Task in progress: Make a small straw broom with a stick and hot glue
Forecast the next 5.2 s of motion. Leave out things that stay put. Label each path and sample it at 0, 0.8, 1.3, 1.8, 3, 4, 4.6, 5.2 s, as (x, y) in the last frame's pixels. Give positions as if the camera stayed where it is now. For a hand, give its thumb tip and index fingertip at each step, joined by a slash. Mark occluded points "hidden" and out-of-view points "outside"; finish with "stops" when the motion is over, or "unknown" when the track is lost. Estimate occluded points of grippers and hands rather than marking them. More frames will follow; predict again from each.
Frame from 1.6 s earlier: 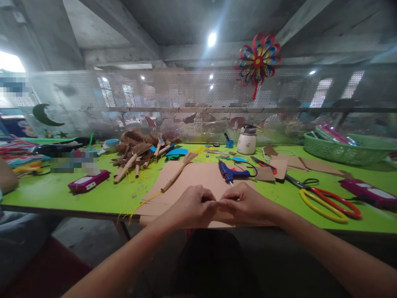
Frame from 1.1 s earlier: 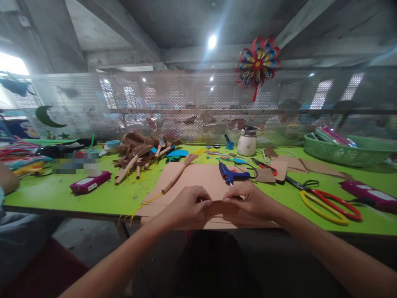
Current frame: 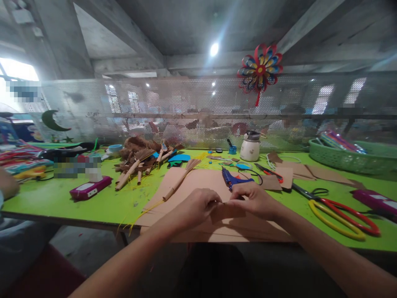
small brown paper piece: (226, 210) (229, 207) (229, 207) (230, 200) (218, 214) stops
left hand: (217, 205)/(221, 208) (220, 204)/(222, 209) (222, 205)/(218, 208) (220, 199)/(219, 201) (215, 208)/(216, 210) (207, 208)/(210, 213) (205, 208)/(205, 216) (208, 208)/(208, 213)
right hand: (228, 203)/(234, 208) (236, 195)/(239, 199) (237, 195)/(242, 202) (237, 197)/(225, 185) (227, 211)/(225, 214) (227, 213)/(229, 215) (230, 213)/(231, 216) (231, 214)/(231, 217)

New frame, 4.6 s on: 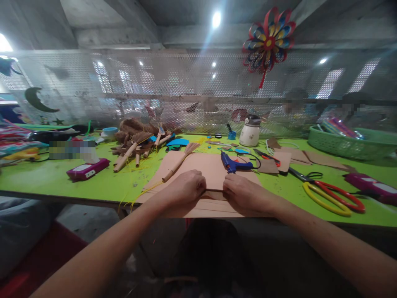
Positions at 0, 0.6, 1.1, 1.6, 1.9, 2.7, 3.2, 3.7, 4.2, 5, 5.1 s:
small brown paper piece: (215, 195) (214, 195) (220, 192) (222, 195) (223, 194) (222, 197) (226, 194) (225, 194) (224, 191) (223, 175) (227, 177)
left hand: (202, 188)/(202, 195) (205, 188)/(205, 193) (217, 186)/(208, 197) (223, 189)/(212, 199) (219, 191)/(214, 201) (216, 192)/(214, 198) (215, 190)/(218, 196) (213, 191)/(217, 196) (212, 189)/(212, 198) (216, 175)/(213, 182) (219, 176)/(217, 182)
right hand: (226, 192)/(227, 195) (227, 194)/(227, 196) (230, 189)/(231, 196) (230, 190)/(233, 198) (229, 189)/(225, 181) (226, 191)/(229, 196) (233, 190)/(238, 197) (230, 188)/(231, 194) (231, 184)/(235, 189) (238, 171)/(227, 166) (237, 181)/(224, 167)

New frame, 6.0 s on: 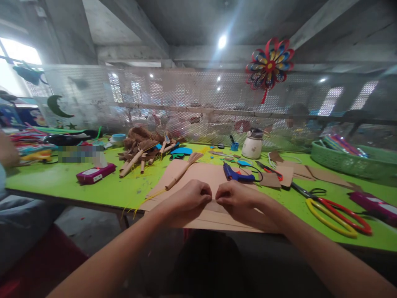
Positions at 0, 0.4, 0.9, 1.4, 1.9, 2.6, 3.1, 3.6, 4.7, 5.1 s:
small brown paper piece: (213, 205) (215, 207) (216, 206) (217, 206) (215, 207) (215, 209) (222, 198) (224, 202) (220, 203) (224, 195)
left hand: (207, 200)/(211, 203) (214, 200)/(213, 205) (214, 201)/(213, 204) (208, 203)/(208, 207) (205, 202)/(206, 207) (206, 207)/(203, 211) (227, 192)/(214, 204) (222, 200)/(220, 205) (213, 202)/(211, 206) (214, 199)/(209, 204)
right hand: (220, 202)/(217, 206) (222, 203)/(219, 207) (223, 204)/(224, 208) (227, 206)/(226, 209) (226, 206)/(227, 209) (225, 211)/(228, 214) (231, 201)/(231, 205) (224, 199)/(225, 204) (231, 202)/(231, 206) (238, 188)/(232, 193)

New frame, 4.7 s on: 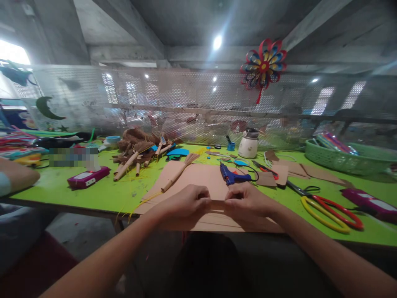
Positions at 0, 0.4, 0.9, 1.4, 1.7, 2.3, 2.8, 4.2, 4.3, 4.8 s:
small brown paper piece: (217, 204) (220, 196) (227, 203) (220, 208) (212, 205) stops
left hand: (209, 203)/(208, 208) (210, 201)/(205, 206) (225, 215)/(224, 223) (214, 196)/(214, 196) (203, 194)/(204, 195) (210, 202)/(211, 205) (213, 201)/(212, 204) (203, 207)/(201, 210) (204, 209)/(201, 212) (211, 191)/(211, 198)
right hand: (227, 203)/(228, 207) (234, 189)/(228, 194) (230, 202)/(229, 203) (214, 202)/(217, 204) (218, 203)/(217, 207) (218, 204)/(216, 208) (219, 203)/(217, 207) (222, 207)/(224, 209) stops

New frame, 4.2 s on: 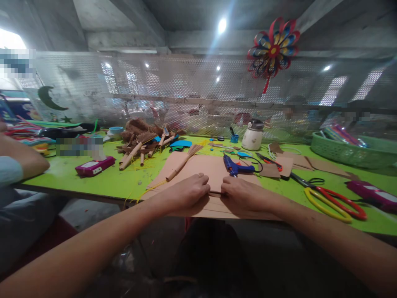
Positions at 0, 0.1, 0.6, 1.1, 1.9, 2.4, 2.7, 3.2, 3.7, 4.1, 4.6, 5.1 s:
small brown paper piece: (215, 194) (215, 195) (216, 192) (220, 193) (218, 199) (219, 198) (219, 196) (218, 194) (222, 189) (231, 181) (215, 191) (214, 194)
left hand: (207, 195)/(204, 198) (208, 197)/(204, 199) (215, 180)/(214, 187) (216, 191)/(213, 197) (214, 200)/(213, 204) (216, 199)/(214, 202) (220, 195)/(216, 200) (216, 194)/(210, 200) (214, 191)/(207, 196) (224, 193)/(222, 199) (214, 188)/(213, 191) (212, 191)/(212, 194)
right hand: (225, 195)/(227, 197) (225, 195)/(227, 198) (227, 195)/(225, 199) (229, 195)/(224, 190) (225, 197)/(224, 201) (225, 197)/(225, 201) (223, 196)/(222, 199) (224, 194)/(225, 199) (232, 182)/(223, 186) (233, 187)/(229, 184) (217, 193)/(217, 197) (219, 194)/(217, 197)

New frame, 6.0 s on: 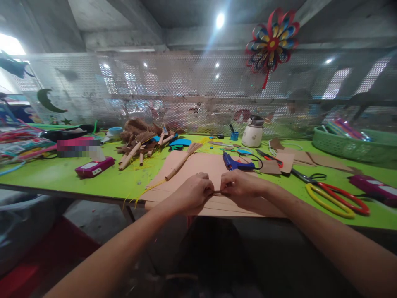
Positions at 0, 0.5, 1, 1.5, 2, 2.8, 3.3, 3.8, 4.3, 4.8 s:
small brown paper piece: (217, 193) (216, 192) (217, 193) (217, 194) (217, 194) (220, 187) (219, 182) (222, 186) (219, 189) (215, 192)
left hand: (213, 190)/(213, 195) (209, 191)/(209, 195) (209, 193)/(208, 196) (208, 198)/(207, 200) (208, 195)/(205, 201) (216, 190)/(212, 191) (223, 188)/(219, 187) (211, 177)/(214, 175) (210, 183)/(208, 184) (213, 191)/(214, 192)
right hand: (224, 192)/(222, 195) (227, 192)/(226, 196) (227, 195)/(229, 197) (228, 197)/(230, 200) (227, 199)/(230, 203) (227, 188)/(221, 185) (224, 183)/(220, 183) (220, 185)/(223, 185) (216, 190)/(218, 194) (217, 193)/(219, 197)

